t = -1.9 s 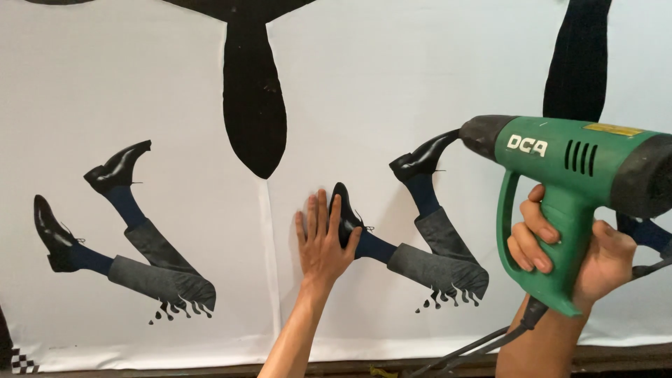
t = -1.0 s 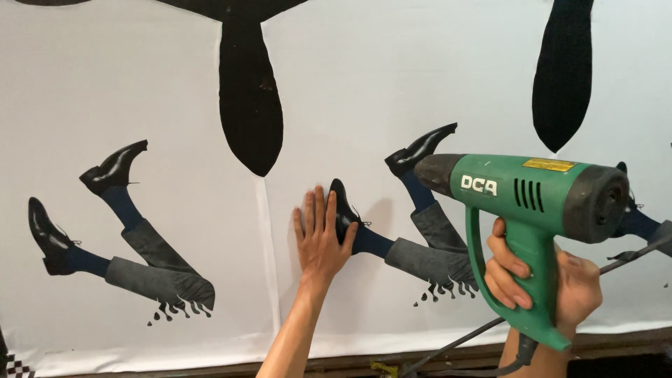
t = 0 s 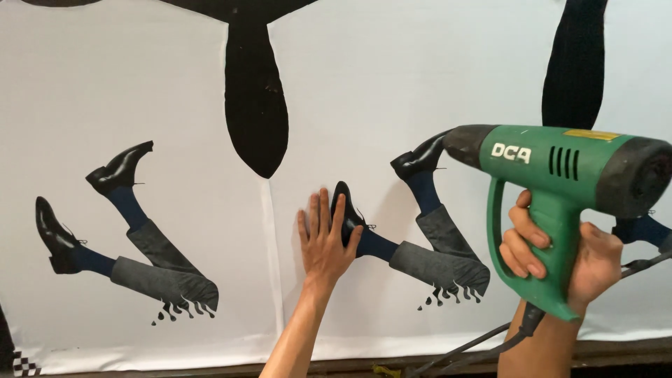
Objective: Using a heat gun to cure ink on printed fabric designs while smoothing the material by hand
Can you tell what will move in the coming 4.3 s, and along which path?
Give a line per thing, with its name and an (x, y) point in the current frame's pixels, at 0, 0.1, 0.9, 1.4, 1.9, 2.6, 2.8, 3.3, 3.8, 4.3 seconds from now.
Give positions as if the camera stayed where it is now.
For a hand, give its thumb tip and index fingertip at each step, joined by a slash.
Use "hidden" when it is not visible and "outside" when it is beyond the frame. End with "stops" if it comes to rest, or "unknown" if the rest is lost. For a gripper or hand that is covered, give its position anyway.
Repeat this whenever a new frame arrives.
green DCA heat gun: (552, 194) (540, 203) (535, 246) (566, 202) (559, 196) (539, 241) (550, 228) (564, 186) (551, 221) (529, 231)
right hand: (582, 226)/(521, 204) (576, 236)/(510, 213) (574, 279)/(507, 254) (593, 236)/(535, 210) (597, 231)/(526, 205) (576, 273)/(508, 250) (577, 263)/(519, 237) (583, 224)/(533, 196) (580, 258)/(520, 228) (568, 267)/(501, 242)

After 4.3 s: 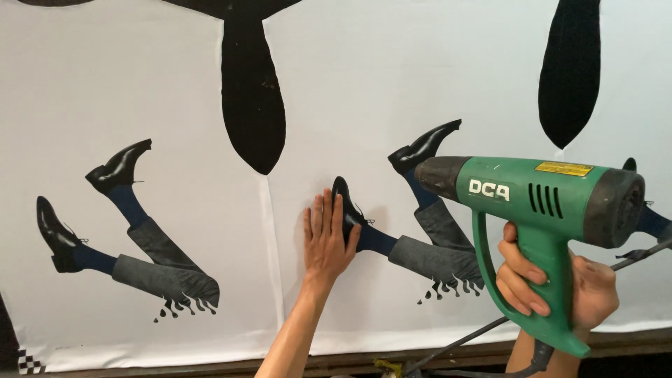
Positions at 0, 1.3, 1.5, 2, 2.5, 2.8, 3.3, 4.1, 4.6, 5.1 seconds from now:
green DCA heat gun: (536, 226) (539, 214) (530, 227) (540, 219) (567, 181) (555, 219) (547, 278) (576, 323) (590, 336) (543, 368)
right hand: (576, 261)/(506, 237) (574, 249)/(505, 226) (568, 265)/(499, 239) (567, 258)/(509, 230) (580, 218)/(532, 190) (580, 258)/(522, 228) (577, 315)/(515, 286) (600, 359)/(545, 326) (609, 369)/(560, 341) outside

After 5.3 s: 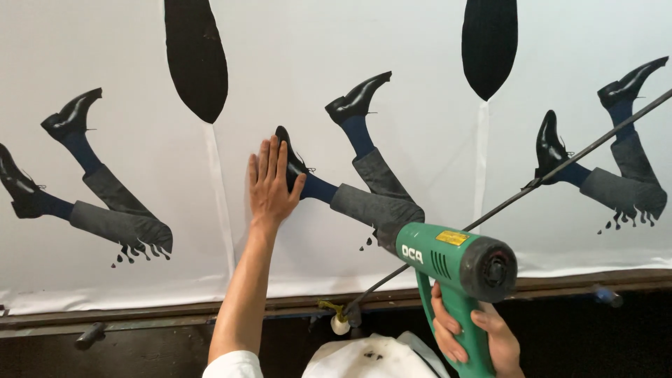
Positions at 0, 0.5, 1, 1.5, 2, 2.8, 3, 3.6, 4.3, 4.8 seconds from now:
green DCA heat gun: (449, 282) (460, 269) (457, 286) (454, 302) (426, 327) (415, 274) (409, 245) (403, 190) (393, 203) (395, 223)
black power cord: (504, 205) (504, 205) (504, 205) (438, 190) (430, 222) (455, 243) stops
left hand: (303, 173)/(283, 144) (300, 173)/(282, 144) (293, 178)/(274, 154) (332, 292)/(332, 293) (340, 357)/(346, 347) (309, 237)/(310, 225) (266, 184)/(256, 159) (275, 169)/(258, 137) (267, 172)/(248, 139) (268, 176)/(248, 140)
right hand: (473, 311)/(431, 293) (474, 299)/(436, 275) (473, 321)/(434, 299) (480, 340)/(431, 310) (410, 324)/(426, 369) (436, 308)/(393, 282) (422, 276)/(387, 252) (415, 226)/(381, 202) (408, 239)/(371, 213) (412, 255)/(374, 232)

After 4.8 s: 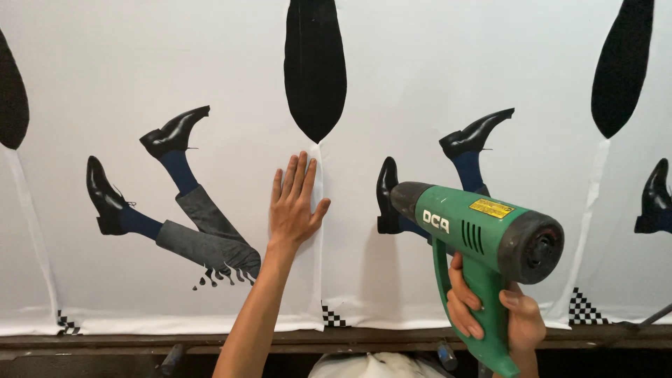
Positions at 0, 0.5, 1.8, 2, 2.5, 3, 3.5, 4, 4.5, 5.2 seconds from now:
green DCA heat gun: (478, 258) (476, 266) (470, 277) (470, 283) (469, 299) (474, 304) (483, 295) (490, 279) (493, 261) (487, 221)
right hand: (501, 294)/(451, 265) (501, 299)/(452, 271) (494, 310)/(446, 282) (494, 317)/(448, 290) (495, 329)/(449, 304) (499, 334)/(454, 308) (504, 328)/(462, 301) (510, 316)/(465, 288) (510, 300)/(465, 268) (505, 261)/(457, 231)

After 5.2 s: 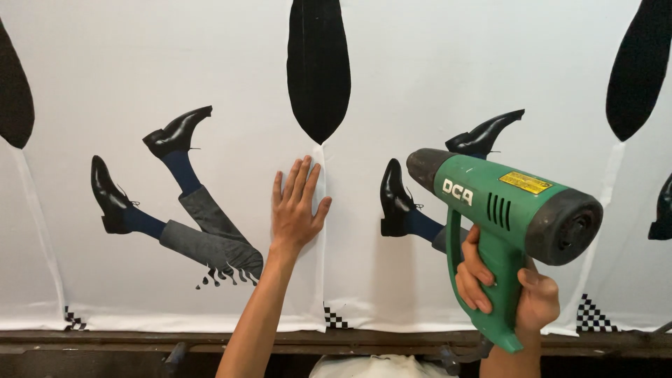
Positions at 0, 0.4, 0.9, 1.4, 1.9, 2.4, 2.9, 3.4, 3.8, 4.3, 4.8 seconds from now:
green DCA heat gun: (501, 231) (490, 249) (476, 290) (462, 310) (497, 292) (493, 266) (479, 235) (470, 268) (452, 296) (483, 290) (495, 287)
right hand: (519, 273)/(470, 239) (512, 290)/(461, 258) (501, 326)/(452, 298) (488, 340)/(442, 314) (519, 326)/(472, 297) (514, 304)/(465, 271) (495, 278)/(449, 247) (490, 304)/(443, 275) (476, 328)/(433, 301) (503, 324)/(459, 296) (515, 320)/(470, 291)

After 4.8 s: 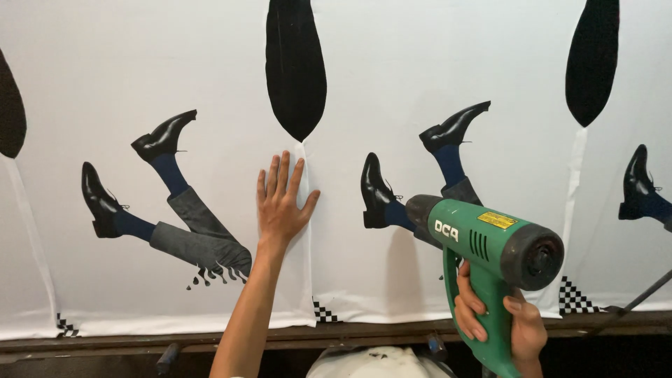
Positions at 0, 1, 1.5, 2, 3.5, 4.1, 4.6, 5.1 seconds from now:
green DCA heat gun: (484, 267) (498, 274) (482, 287) (496, 276) (517, 287) (529, 292) (537, 269) (536, 241)
left hand: (316, 188)/(301, 160) (312, 187)/(297, 163) (343, 195)/(335, 174) (354, 205)/(339, 182) (346, 212)/(328, 189) (362, 223)/(358, 203) (376, 238)/(375, 216) (373, 238)/(370, 219)
right hand: (503, 297)/(460, 272) (519, 308)/(473, 281) (507, 315)/(461, 294) (517, 309)/(473, 284) (539, 321)/(490, 292) (551, 322)/(504, 297) (561, 303)/(506, 275) (564, 276)/(504, 245)

